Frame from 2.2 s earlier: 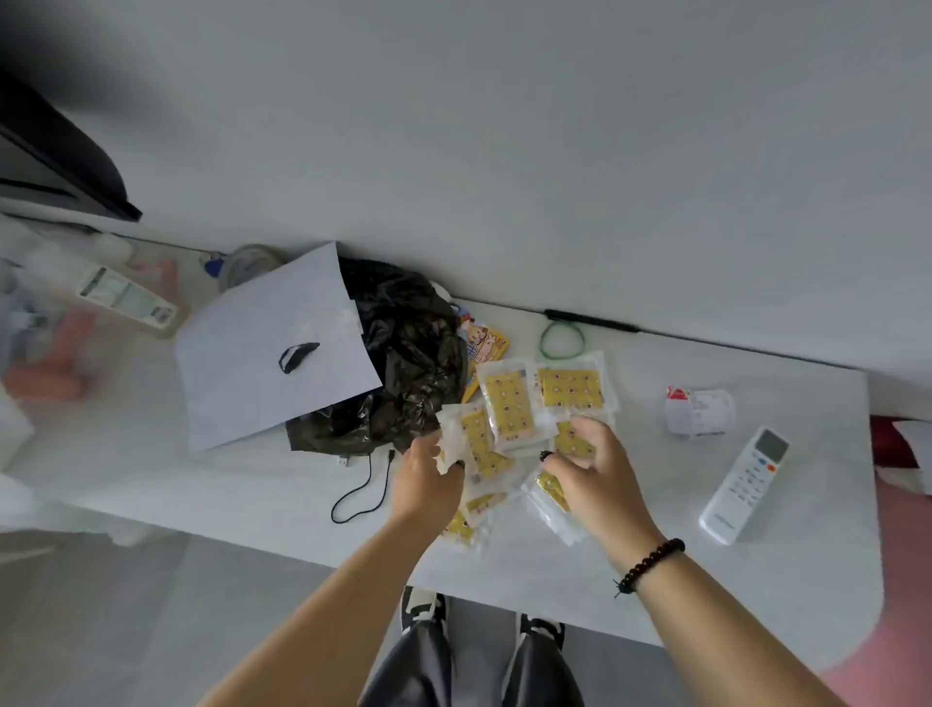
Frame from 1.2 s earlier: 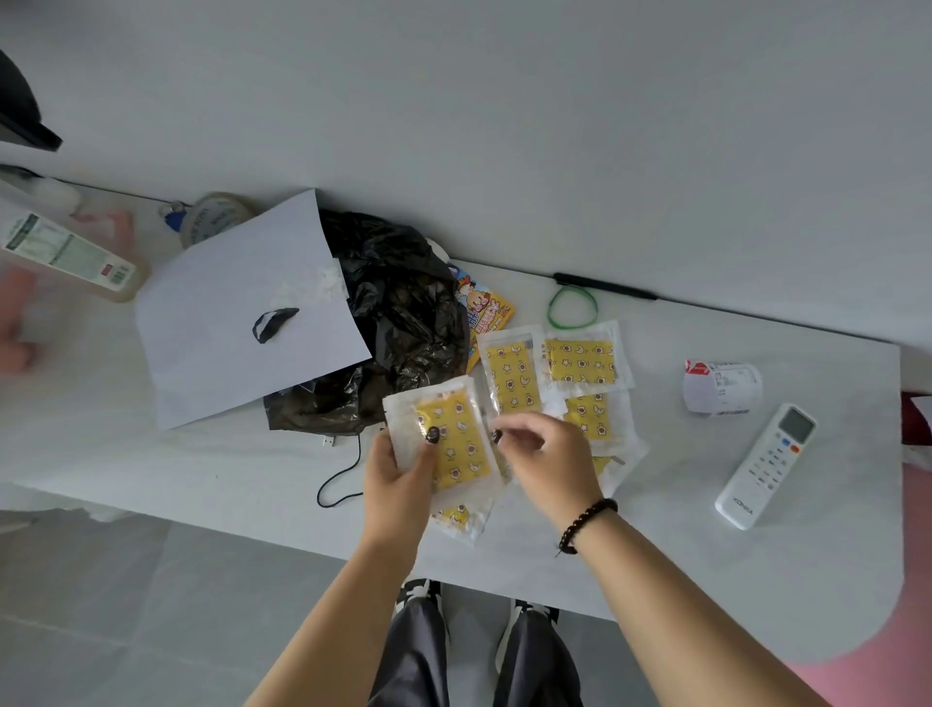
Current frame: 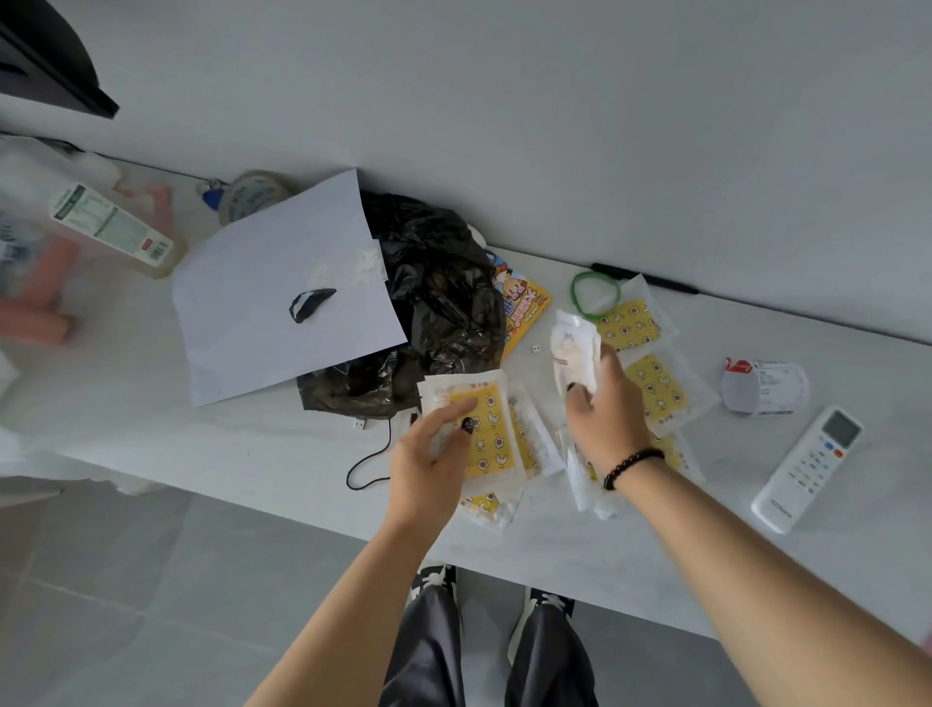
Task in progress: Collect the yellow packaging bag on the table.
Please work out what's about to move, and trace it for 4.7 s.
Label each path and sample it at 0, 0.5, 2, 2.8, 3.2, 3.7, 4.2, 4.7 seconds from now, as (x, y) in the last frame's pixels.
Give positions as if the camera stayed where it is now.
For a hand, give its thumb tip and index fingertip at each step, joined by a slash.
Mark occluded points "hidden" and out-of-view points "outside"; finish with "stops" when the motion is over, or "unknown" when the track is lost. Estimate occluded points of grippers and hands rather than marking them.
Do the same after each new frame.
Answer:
bunch of yellow packets: (478, 430) (502, 434) (549, 458) (354, 544) outside outside outside outside
left hand: (462, 432)/(480, 402) (494, 429)/(496, 410) (497, 440)/(497, 417) (258, 574)/(220, 542) outside outside outside outside
right hand: (584, 383)/(588, 349) (532, 463)/(507, 422) (674, 429)/(645, 394) (429, 470)/(412, 412) (37, 657)/(34, 595) outside outside outside

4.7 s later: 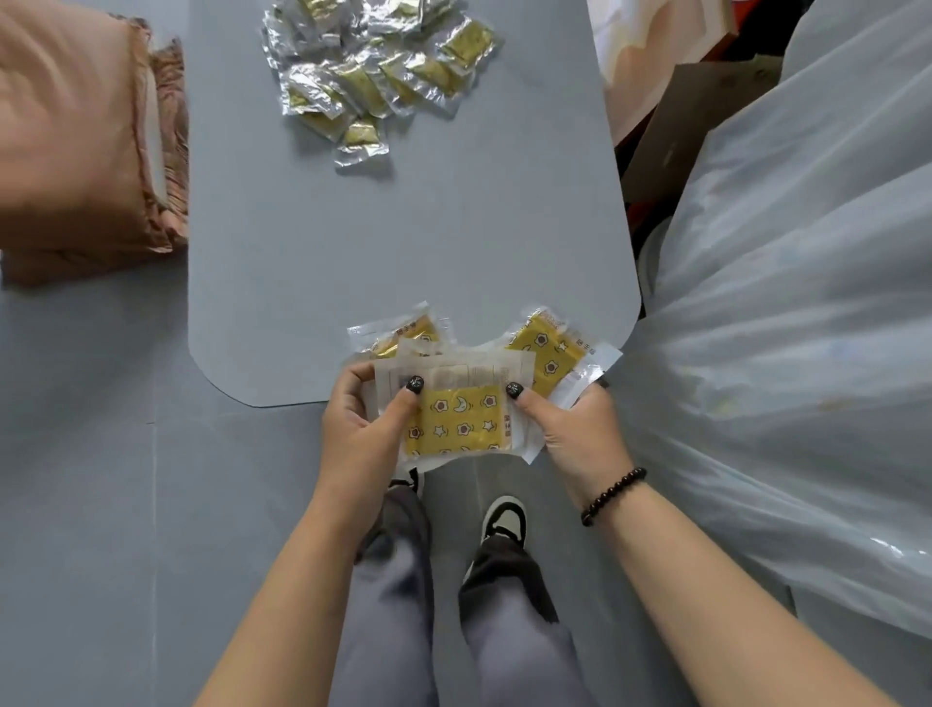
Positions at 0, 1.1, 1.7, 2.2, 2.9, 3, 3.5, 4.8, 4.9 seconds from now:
bunch of yellow packets: (460, 407) (372, 132) (381, 135) (381, 135) hidden hidden hidden hidden hidden
left hand: (415, 387)/(406, 367) (320, 110)/(313, 98) (401, 145)/(412, 133) (633, 315)/(675, 316) outside unknown
right hand: (512, 389)/(520, 362) (423, 123)/(429, 113) (468, 147)/(474, 135) (684, 377)/(702, 354) unknown

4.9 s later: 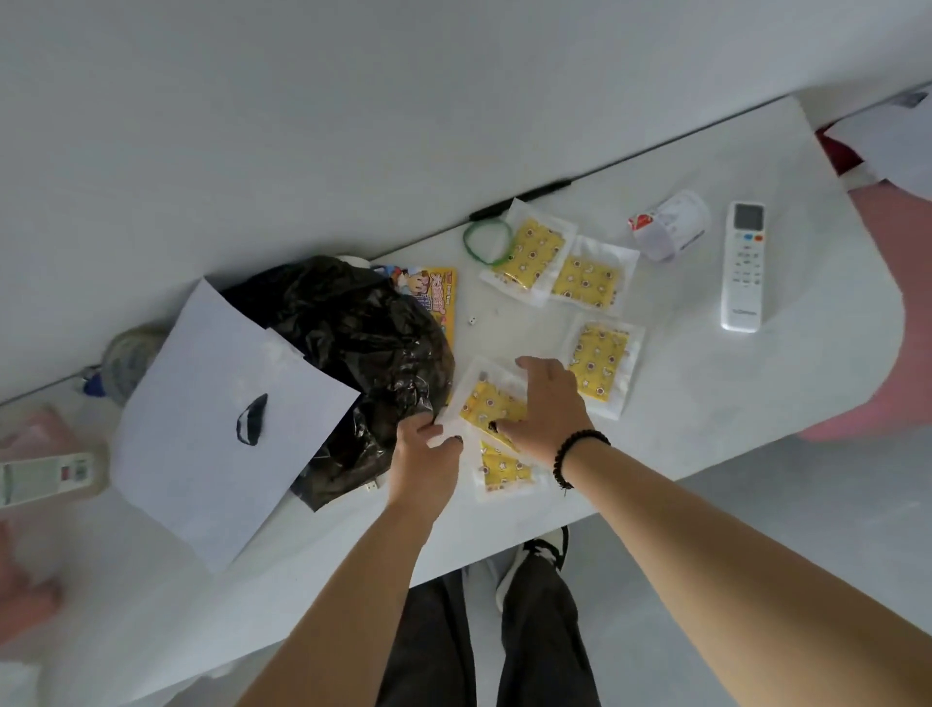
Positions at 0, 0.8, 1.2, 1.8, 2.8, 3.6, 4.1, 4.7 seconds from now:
bunch of yellow packets: (492, 407) (580, 383) (548, 394) (483, 279) (419, 294) (462, 315) (491, 333) (380, 546)
left hand: (453, 438)/(433, 413) (520, 434)/(504, 427) (540, 397)/(523, 378) (481, 279)/(449, 260) (422, 295)/(392, 285) (444, 322)/(433, 300) (485, 329)/(476, 306) (349, 547)/(352, 519)
right hand: (496, 418)/(518, 360) (590, 371)/(603, 360) (573, 382)/(580, 382) (584, 341)/(613, 341) (571, 274)/(609, 266) (505, 303)/(515, 288) (576, 290)/(544, 285) (415, 482)/(426, 432)

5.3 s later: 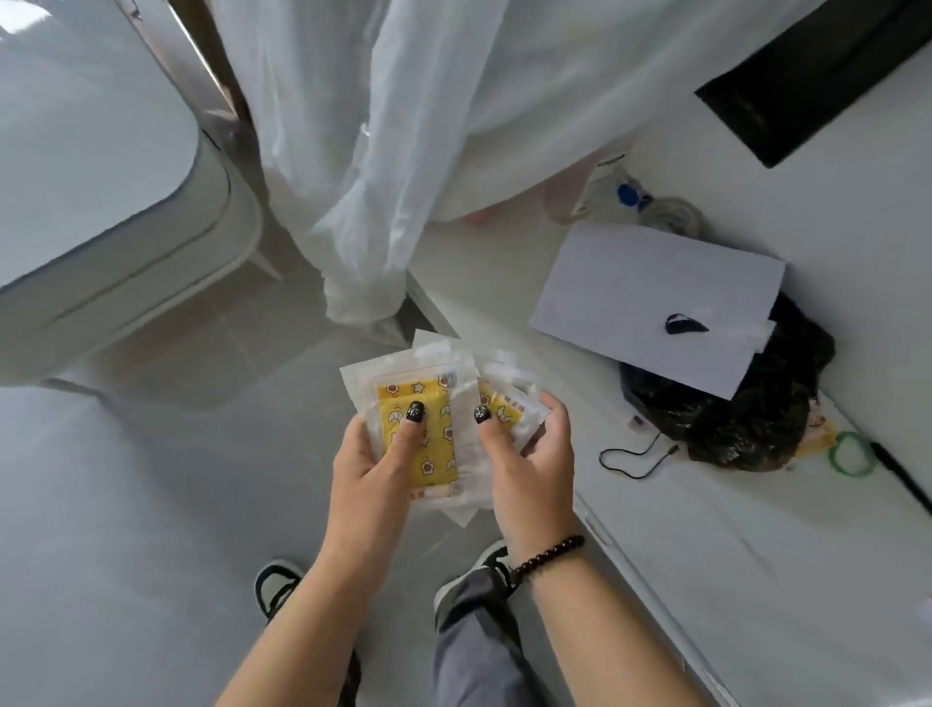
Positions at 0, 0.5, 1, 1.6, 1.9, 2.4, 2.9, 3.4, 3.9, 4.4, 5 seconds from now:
bunch of yellow packets: (434, 429) (85, 455) outside outside outside outside outside outside outside outside outside
left hand: (414, 417)/(415, 404) (19, 448)/(32, 437) outside outside outside outside outside outside outside outside outside
right hand: (480, 414)/(521, 382) (103, 441)/(128, 405) outside outside outside outside outside outside outside outside outside

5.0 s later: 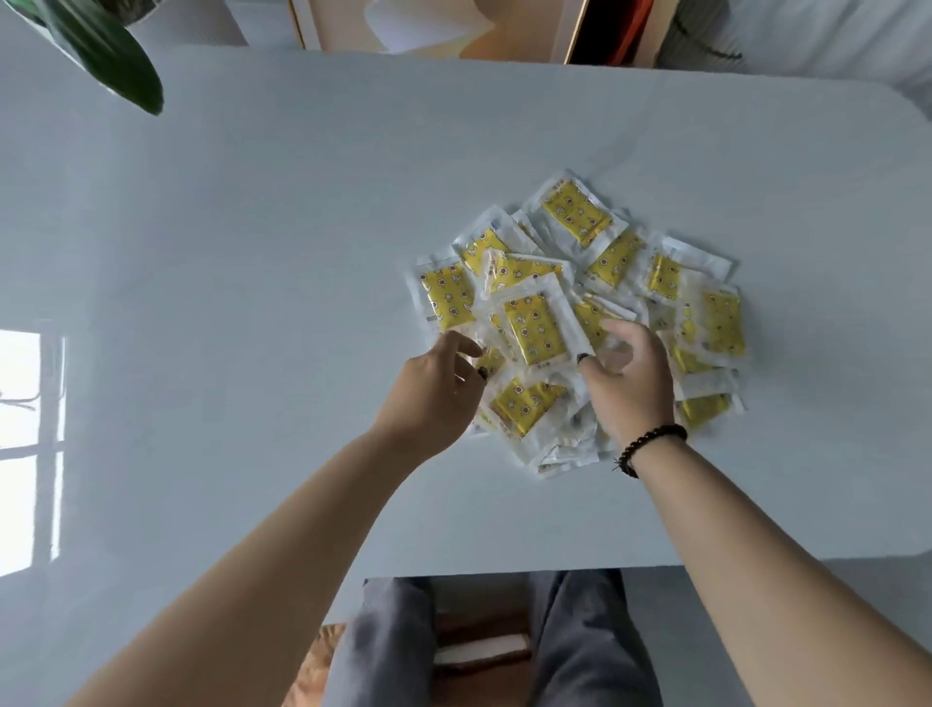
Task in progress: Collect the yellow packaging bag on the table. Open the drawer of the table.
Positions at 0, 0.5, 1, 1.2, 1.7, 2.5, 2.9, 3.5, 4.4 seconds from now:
white table drawer: (541, 532) (541, 532) (541, 532) (541, 532) (541, 532) (541, 532) (541, 532) (538, 540) (547, 624)
left hand: (471, 370)/(477, 354) (478, 468)/(486, 442) (505, 508)/(510, 490) (507, 496)/(509, 478) (524, 484)/(526, 482) (542, 517)/(537, 504) (521, 525)/(524, 514) (496, 599)/(508, 583) (496, 619)/(495, 594)
right hand: (588, 353)/(599, 317) (600, 459)/(597, 425) (614, 506)/(603, 482) (594, 488)/(583, 469) (569, 484)/(560, 473) (564, 486)/(560, 482) (586, 517)/(580, 507) (553, 569)/(533, 559) (561, 626)/(551, 603)

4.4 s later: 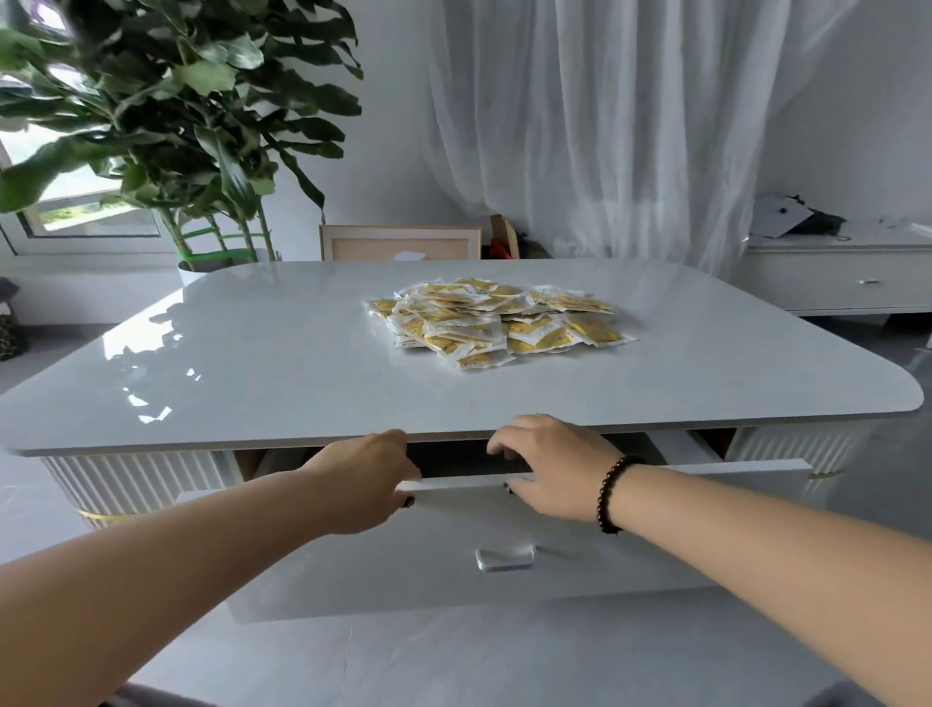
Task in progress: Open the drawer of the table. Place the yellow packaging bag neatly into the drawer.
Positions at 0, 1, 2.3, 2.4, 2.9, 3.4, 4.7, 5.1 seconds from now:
white table drawer: (505, 551) (518, 595) (454, 475) stops
yellow packet with clear edges: (444, 315) (444, 315) (437, 326) (433, 332) (417, 337) (408, 344) (408, 340) (383, 334)
yellow packet with clear edges: hidden hidden (478, 335) (479, 335) (497, 339) (484, 347) (418, 343) (393, 337)
yellow packet with clear edges: hidden hidden hidden hidden (466, 311) (466, 311) (466, 320) (448, 341)
left hand: (419, 490)/(421, 484) (428, 424)/(440, 431) (419, 345)/(427, 342) (415, 349)/(420, 356) (384, 341)/(405, 336) (400, 356)/(409, 332) (401, 349)/(393, 313) (377, 340)/(361, 307)
right hand: (503, 474)/(485, 449) (531, 532)/(513, 529) (493, 339)/(489, 346) (497, 333)/(495, 341) (517, 316)/(527, 324) (510, 326)/(511, 306) (473, 323)/(469, 303) (447, 336)/(457, 325)

